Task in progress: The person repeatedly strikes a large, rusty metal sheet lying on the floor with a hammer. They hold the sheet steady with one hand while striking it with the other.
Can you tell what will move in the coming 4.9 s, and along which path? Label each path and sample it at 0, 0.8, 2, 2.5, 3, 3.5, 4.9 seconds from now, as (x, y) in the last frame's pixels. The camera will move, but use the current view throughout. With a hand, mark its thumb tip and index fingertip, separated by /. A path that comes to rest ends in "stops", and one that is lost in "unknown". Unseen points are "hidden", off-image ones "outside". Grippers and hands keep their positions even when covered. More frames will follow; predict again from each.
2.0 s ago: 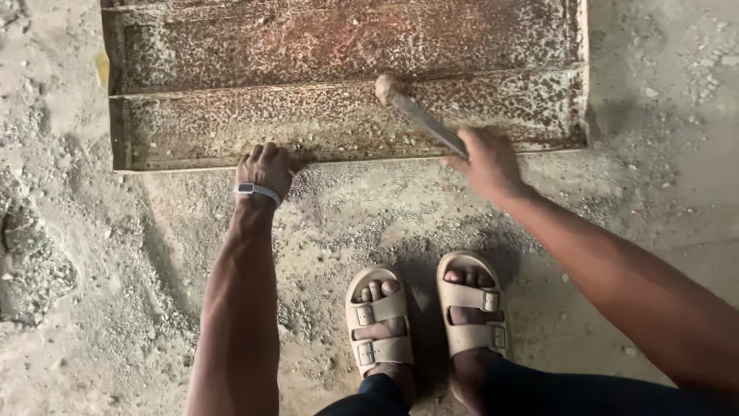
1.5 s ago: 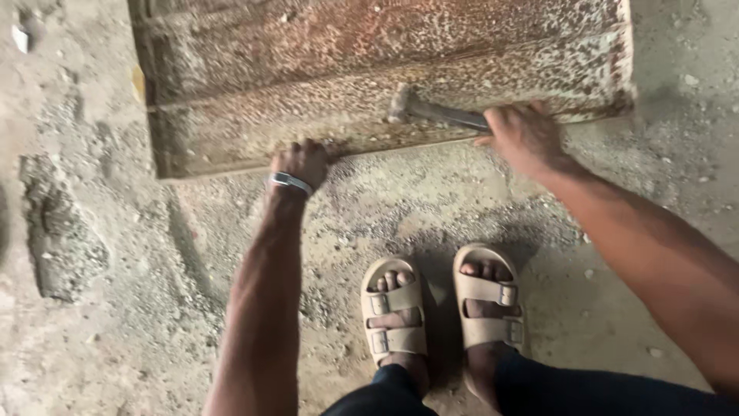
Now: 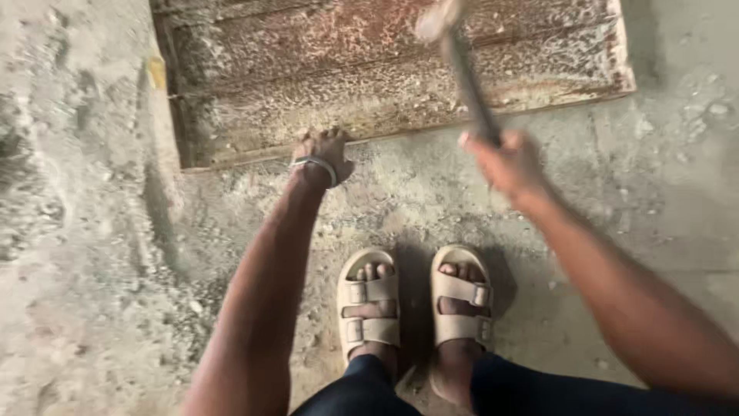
hammer: (465, 75) (467, 40) (375, 110) (375, 147) (348, 75) (321, 74) (290, 104)
large rusty metal sheet: (393, 55) (394, 51) (395, 53) (413, 49) (403, 57) (394, 57) (364, 73)
left hand: (353, 160)/(350, 131) (336, 159)/(323, 122) (290, 171)/(285, 134) (255, 175)/(258, 139) (246, 185)/(232, 142) (245, 195)/(223, 145) (220, 222)/(199, 192)
right hand: (466, 140)/(487, 161) (439, 92)/(458, 113) (399, 164)/(422, 172) (396, 181)/(411, 181) (351, 136)/(370, 150) (342, 134)/(368, 144) (329, 164)/(350, 168)

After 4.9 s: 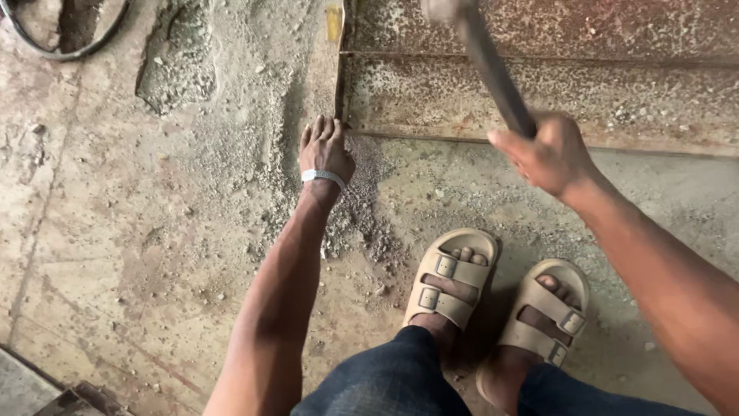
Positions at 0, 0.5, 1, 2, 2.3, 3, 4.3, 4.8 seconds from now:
hammer: (488, 64) (459, 150) (452, 109) (595, 137) outside outside outside (711, 189)
large rusty metal sheet: (554, 58) (568, 53) (572, 58) (589, 69) (585, 68) (590, 67) (574, 43) (584, 38)
left hand: (341, 155)/(334, 119) (353, 162)/(330, 114) (347, 153)/(348, 116) (449, 161)/(452, 125) (469, 162)/(484, 123) (471, 174)/(487, 121) (491, 187)/(489, 122) (492, 187)/(490, 122)
right hand: (498, 139)/(515, 151) (477, 198)/(499, 198) (473, 162)/(489, 181) (592, 206)/(608, 226) (660, 149)/(663, 183) outside outside (694, 247)/(696, 255)

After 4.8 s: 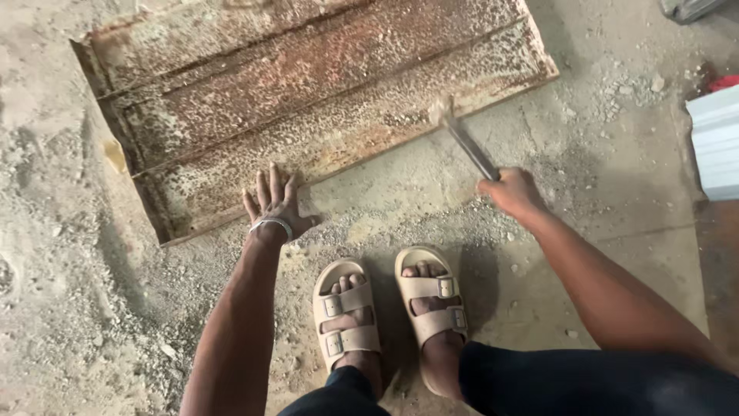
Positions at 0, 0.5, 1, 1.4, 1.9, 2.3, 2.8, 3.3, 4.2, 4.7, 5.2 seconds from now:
hammer: (465, 141) (543, 81) (630, 33) (501, 125) (564, 85) (597, 47) (547, 102) (657, 37) (521, 123) (603, 44) (482, 61)
left hand: (326, 220)/(296, 171) (326, 219)/(297, 172) (324, 218)/(301, 169) (322, 216)/(299, 171) (323, 220)/(304, 173) (318, 220)/(305, 175) (315, 220)/(304, 177) (315, 216)/(310, 178) (316, 224)/(307, 181) (318, 226)/(295, 173) (312, 203)/(291, 171)
right hand: (481, 185)/(488, 189) (512, 124)/(514, 138) (558, 77)/(564, 89) (502, 172)/(511, 174) (539, 126)/(539, 137) (555, 108)/(562, 111) (526, 148)/(530, 154) (595, 84)/(606, 87) (511, 168)/(518, 176) (514, 92)/(522, 107) (466, 143)/(476, 154)

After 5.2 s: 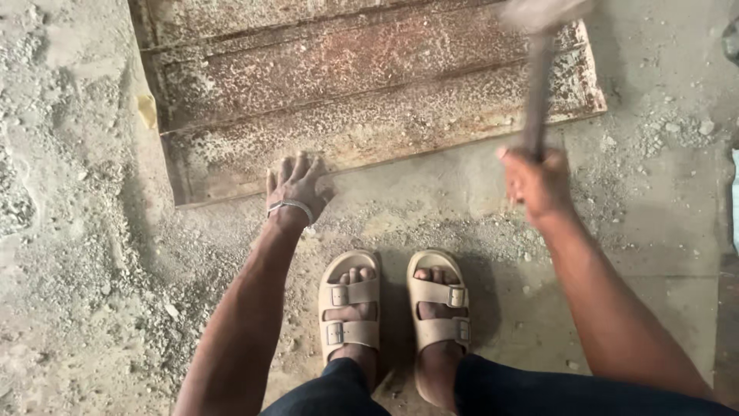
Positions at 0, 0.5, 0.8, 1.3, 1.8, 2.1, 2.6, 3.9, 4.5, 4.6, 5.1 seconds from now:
hammer: (539, 75) (464, 167) (605, 60) (439, 148) (430, 175) (441, 131) (424, 177) (534, 80) (509, 63) (509, 78) (483, 93)
large rusty metal sheet: (367, 74) (378, 71) (376, 74) (367, 72) (371, 73) (380, 65) (375, 67) stops
left hand: (335, 192)/(320, 156) (334, 192)/(325, 160) (331, 194)/(319, 157) (322, 198)/(316, 158) (340, 209)/(317, 155) (343, 206)/(316, 151) (342, 210)/(320, 154) (338, 208)/(304, 148) stops
right hand: (505, 157)/(514, 170) (461, 212)/(472, 221) (517, 116)/(524, 140) (445, 195)/(461, 208) (447, 208)/(457, 220) (451, 189)/(468, 200) (431, 220)/(444, 229) (458, 137)/(465, 160) (457, 132)/(472, 157) (451, 145)/(464, 166) (470, 166)/(483, 176)

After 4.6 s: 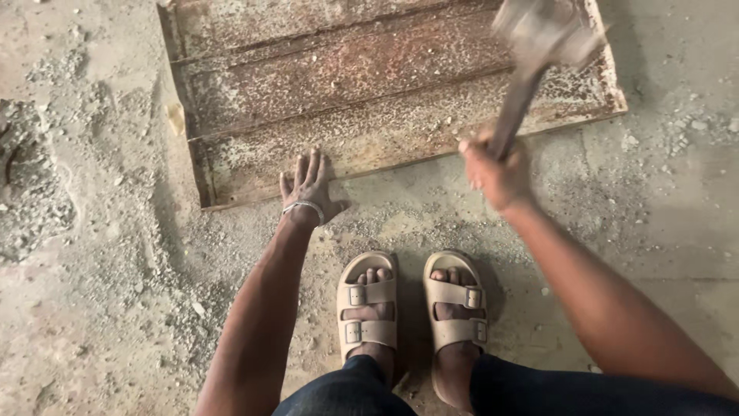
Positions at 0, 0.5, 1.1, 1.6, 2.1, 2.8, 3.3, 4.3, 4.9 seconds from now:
hammer: (525, 81) (499, 96) (501, 136) (484, 171) (623, 57) (639, 50) (518, 108) (579, 76) (521, 75)
right hand: (468, 148)/(481, 168) (487, 168)/(499, 178) (491, 188)/(503, 199) (486, 215)/(498, 215) (538, 120)/(543, 142) (547, 114)/(554, 133) (503, 171)/(511, 181) (495, 139)/(503, 163) (482, 148)/(493, 166)

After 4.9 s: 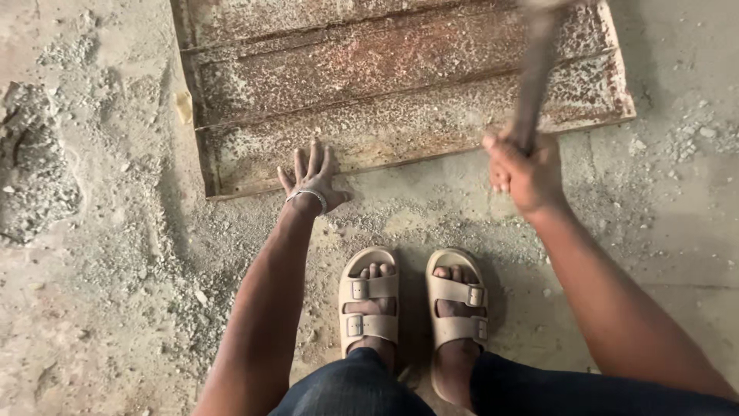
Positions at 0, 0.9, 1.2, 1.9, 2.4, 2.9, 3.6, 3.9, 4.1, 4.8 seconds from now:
hammer: (535, 72) (492, 118) (428, 166) (413, 165) (390, 166) (361, 91) (358, 82) (356, 163) (357, 137) (424, 124)
large rusty metal sheet: (402, 72) (403, 74) (400, 68) (412, 69) (410, 68) (416, 72) (407, 84) (404, 79) (406, 80) (416, 85)
left hand: (353, 199)/(328, 145) (354, 200)/(325, 146) (353, 202)/(321, 144) (351, 204)/(323, 147) (320, 203)/(283, 151) (307, 196)/(283, 150) (275, 207)/(264, 156) (287, 211)/(263, 157) (292, 206)/(259, 153) (294, 208)/(262, 156)
right hand: (492, 144)/(502, 163) (454, 163)/(465, 190) (445, 207)/(461, 215) (424, 206)/(443, 222) (406, 199)/(424, 212) (379, 161)/(393, 172) (368, 132)/(372, 143) (367, 193)/(385, 214) (376, 177)/(395, 200) (434, 171)/(439, 192)

